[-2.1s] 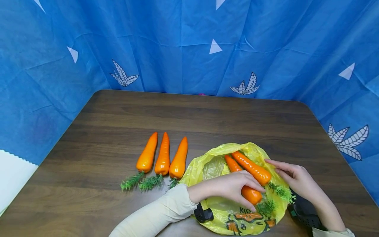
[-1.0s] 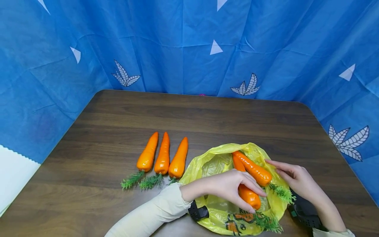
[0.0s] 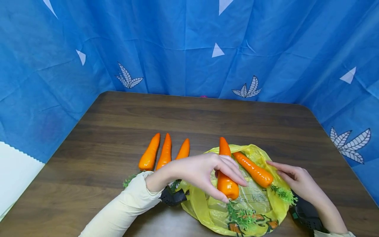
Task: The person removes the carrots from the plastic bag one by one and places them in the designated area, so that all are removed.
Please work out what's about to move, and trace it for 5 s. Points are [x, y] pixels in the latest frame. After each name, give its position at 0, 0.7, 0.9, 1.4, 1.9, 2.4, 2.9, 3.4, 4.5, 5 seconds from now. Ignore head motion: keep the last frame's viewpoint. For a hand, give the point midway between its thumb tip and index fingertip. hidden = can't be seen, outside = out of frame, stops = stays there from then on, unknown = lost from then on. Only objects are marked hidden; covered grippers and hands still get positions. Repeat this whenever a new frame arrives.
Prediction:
orange carrot with green leaves: [227, 173] [139, 155] [131, 156] [120, 161] [123, 159] [129, 158] [137, 158] stops
left hand: [237, 195] [140, 169] [131, 168] [128, 152] [116, 153] [124, 160] [131, 158] [134, 158] [204, 141] [266, 167]

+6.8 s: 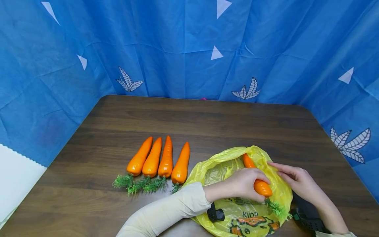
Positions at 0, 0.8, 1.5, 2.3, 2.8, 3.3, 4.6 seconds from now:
orange carrot with green leaves: [256, 176] [247, 179] [236, 168] [178, 143] [141, 139] [121, 150] [129, 154]
left hand: [270, 195] [252, 194] [237, 184] [175, 155] [134, 149] [111, 157] [118, 160]

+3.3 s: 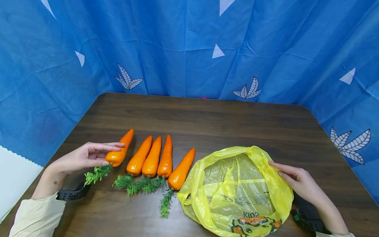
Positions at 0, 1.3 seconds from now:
orange carrot with green leaves: [120, 150] [129, 154]

